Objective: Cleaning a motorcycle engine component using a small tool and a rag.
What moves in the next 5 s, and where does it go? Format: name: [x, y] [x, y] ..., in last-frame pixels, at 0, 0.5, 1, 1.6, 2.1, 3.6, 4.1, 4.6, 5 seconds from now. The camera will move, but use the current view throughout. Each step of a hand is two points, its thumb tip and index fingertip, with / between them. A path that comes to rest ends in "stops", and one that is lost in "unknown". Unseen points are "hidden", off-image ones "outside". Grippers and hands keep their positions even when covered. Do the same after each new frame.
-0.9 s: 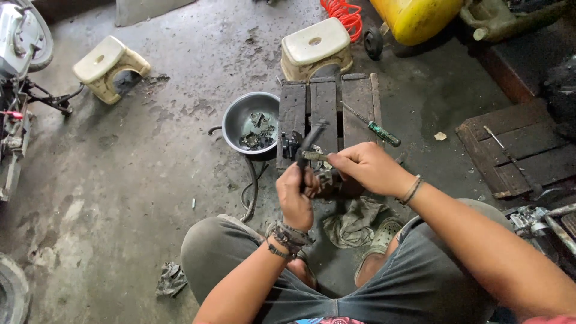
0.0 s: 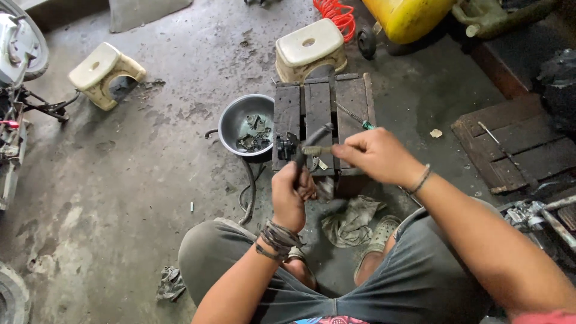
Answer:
black curved hose with metal fitting: [299, 164] [288, 161] [286, 164] [313, 178] [314, 184] [326, 176] [332, 176] [329, 182] [328, 184]
small toothbrush-style cleaning brush: [329, 150] [353, 111] [375, 99] [372, 150] [382, 131] [374, 111] [382, 124] [367, 129] [378, 124]
left hand: [297, 165]/[301, 185] [278, 155]/[291, 180] [276, 157]/[288, 182] [310, 180]/[303, 196] [309, 188]/[302, 198] [333, 178]/[319, 176] [337, 184]/[323, 179] [335, 192]/[323, 184] [335, 192]/[323, 185]
right hand: [335, 148]/[355, 165] [359, 111]/[382, 137] [383, 103]/[392, 132] [367, 153]/[390, 151] [380, 128]/[406, 131] [372, 111]/[417, 124] [386, 122]/[393, 142] [373, 124]/[386, 148] [384, 115]/[387, 146]

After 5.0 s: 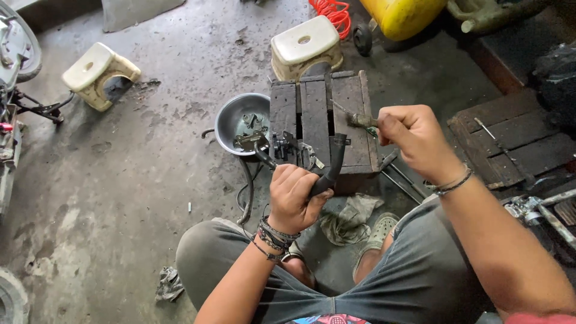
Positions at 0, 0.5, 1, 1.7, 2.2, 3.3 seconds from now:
black curved hose with metal fitting: [323, 183] [284, 162] [290, 159] [286, 163] [281, 160] [265, 106]
small toothbrush-style cleaning brush: [373, 121] [371, 114] [388, 105] [353, 142] [347, 119] [363, 122]
left hand: [330, 191]/[318, 184] [280, 171]/[294, 184] [284, 159]/[291, 182] [276, 161]/[281, 184] [272, 158]/[277, 178] [272, 95]/[274, 94]
right hand: [378, 113]/[382, 143] [379, 107]/[387, 136] [388, 105]/[418, 118] [352, 132]/[364, 151] [353, 116]/[367, 138] [361, 132]/[374, 138]

